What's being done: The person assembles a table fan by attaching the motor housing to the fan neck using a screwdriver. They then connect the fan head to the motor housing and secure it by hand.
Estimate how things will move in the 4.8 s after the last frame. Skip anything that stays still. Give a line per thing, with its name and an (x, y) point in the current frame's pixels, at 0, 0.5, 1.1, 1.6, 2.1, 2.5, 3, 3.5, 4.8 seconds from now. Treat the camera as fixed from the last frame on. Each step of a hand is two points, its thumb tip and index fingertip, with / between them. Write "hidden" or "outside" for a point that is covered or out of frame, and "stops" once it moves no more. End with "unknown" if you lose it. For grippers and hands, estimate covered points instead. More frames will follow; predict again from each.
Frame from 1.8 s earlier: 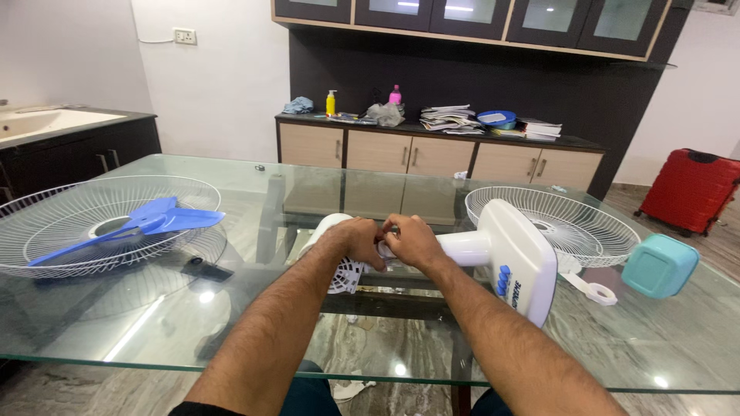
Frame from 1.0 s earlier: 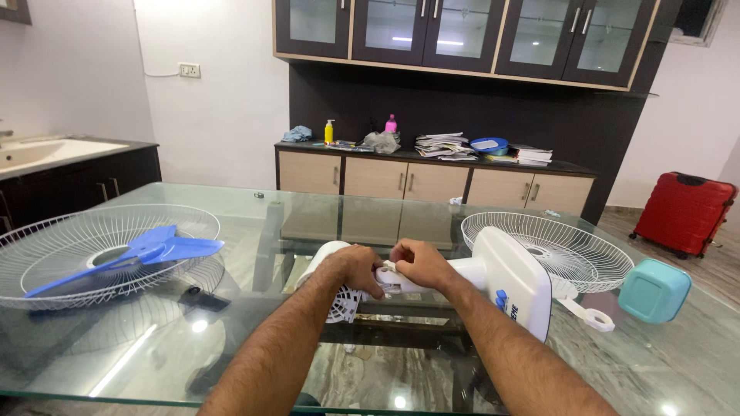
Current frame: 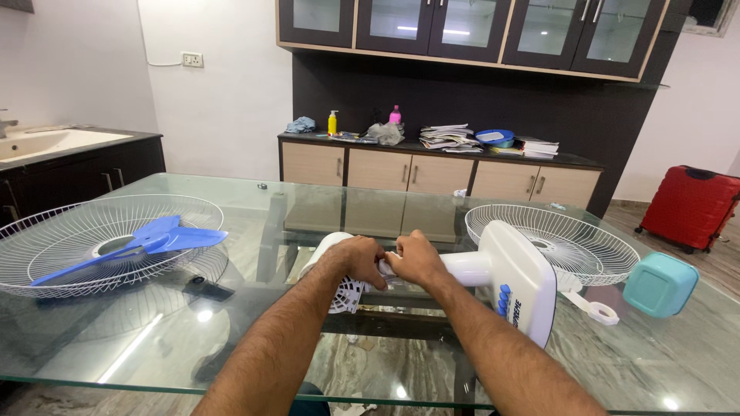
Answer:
right hand: (388, 258)/(404, 258) (394, 260)/(389, 244) (400, 263)/(386, 251) (401, 263)/(390, 253) (395, 261)/(399, 256) (390, 260)/(405, 259) (390, 261)/(404, 256) (393, 262)/(405, 253) (397, 260)/(388, 259)

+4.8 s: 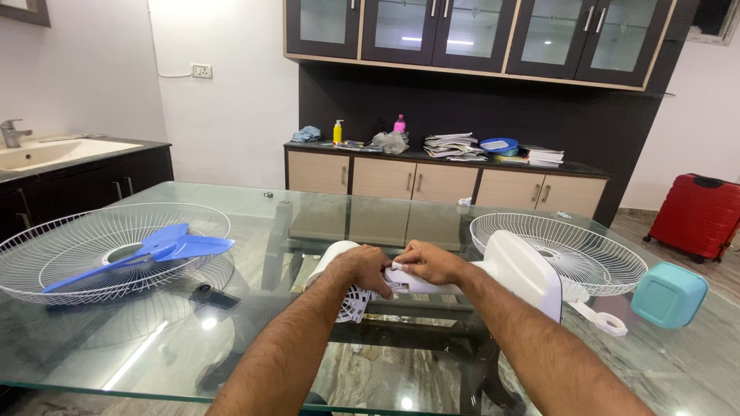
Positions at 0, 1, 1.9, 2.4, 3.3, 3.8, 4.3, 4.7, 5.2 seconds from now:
left hand: (386, 303)/(382, 281) (356, 270)/(351, 244) (349, 338)/(332, 256) (328, 295)/(332, 246) (351, 228)/(349, 239) (360, 271)/(341, 225) (374, 284)/(349, 235) (371, 302)/(329, 239) (372, 303)/(330, 252)
right hand: (402, 268)/(393, 266) (416, 309)/(412, 271) (499, 322)/(534, 309) (514, 269)/(547, 259) (496, 244)/(520, 221) (440, 302)/(432, 254) (444, 304)/(442, 264) (434, 300)/(443, 276) (432, 314)/(436, 314)

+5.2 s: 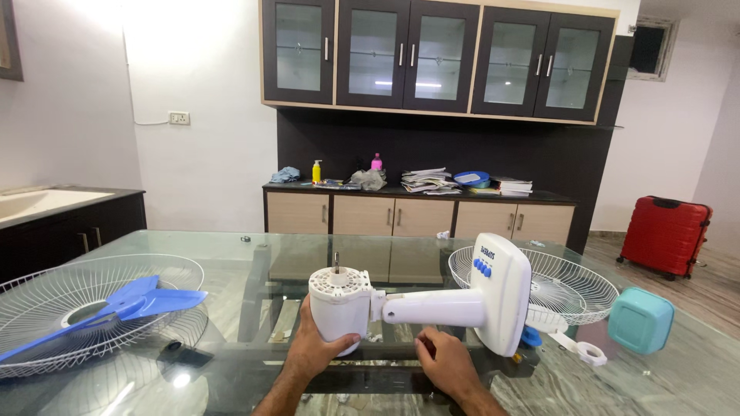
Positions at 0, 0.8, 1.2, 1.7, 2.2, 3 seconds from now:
left hand: (356, 338)/(311, 287) (352, 331)/(312, 292) (352, 331)/(309, 289) (350, 329)/(309, 288) (349, 327)/(310, 287) (322, 272)/(289, 247)
right hand: (417, 344)/(420, 343) (417, 343)/(420, 346) (414, 346)/(417, 350) (418, 374)/(412, 359) (433, 396)/(428, 387) (424, 377)/(428, 376)

